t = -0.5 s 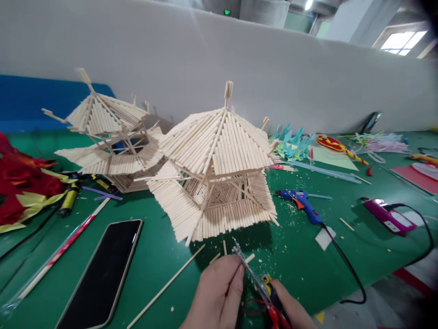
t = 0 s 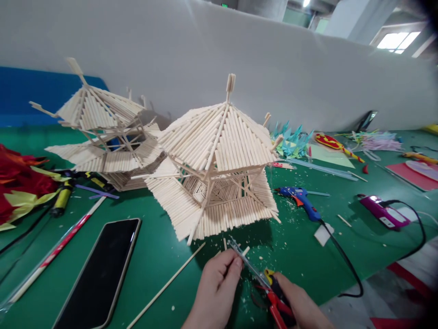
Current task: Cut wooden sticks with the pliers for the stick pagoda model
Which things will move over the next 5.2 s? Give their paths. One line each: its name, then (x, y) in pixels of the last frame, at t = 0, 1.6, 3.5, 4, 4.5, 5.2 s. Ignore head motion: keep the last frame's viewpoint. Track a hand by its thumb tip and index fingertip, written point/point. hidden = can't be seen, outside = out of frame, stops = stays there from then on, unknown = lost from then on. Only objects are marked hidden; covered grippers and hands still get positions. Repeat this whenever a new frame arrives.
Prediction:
red and yellow handled cutters: (272, 295) (288, 241) hidden (298, 241) stops
wooden stick pagoda model: (217, 170) (217, 170) hidden hidden (198, 201) (223, 195)
short wooden stick: (244, 254) (216, 260) hidden hidden (215, 259) (215, 259)
left hand: (243, 256)/(247, 276) (217, 251)/(218, 253) unknown
right hand: (273, 316)/(266, 291) (291, 244)/(289, 226) unknown

